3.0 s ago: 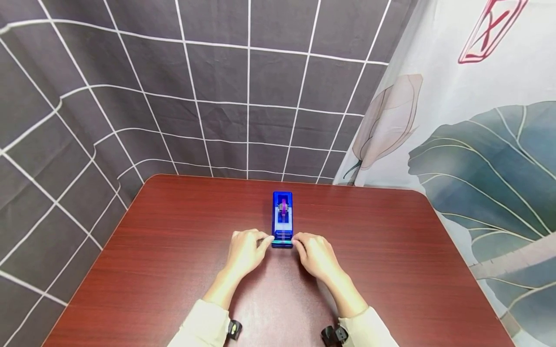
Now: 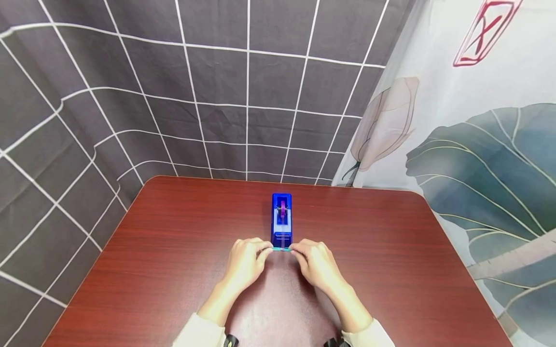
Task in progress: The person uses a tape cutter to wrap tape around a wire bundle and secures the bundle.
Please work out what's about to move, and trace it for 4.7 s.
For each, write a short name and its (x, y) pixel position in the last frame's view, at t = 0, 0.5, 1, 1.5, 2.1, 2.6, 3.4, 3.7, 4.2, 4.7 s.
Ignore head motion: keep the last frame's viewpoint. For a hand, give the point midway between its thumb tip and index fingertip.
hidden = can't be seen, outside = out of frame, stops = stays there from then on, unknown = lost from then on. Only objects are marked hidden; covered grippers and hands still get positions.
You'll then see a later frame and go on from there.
green and blue wire bundle: (281, 250) (281, 255) (281, 259) (282, 262) (280, 259) stops
left hand: (275, 251) (275, 255) (274, 259) (275, 265) (277, 259) (274, 261) (278, 258) stops
right hand: (295, 252) (294, 257) (295, 262) (295, 268) (292, 263) (293, 261) stops

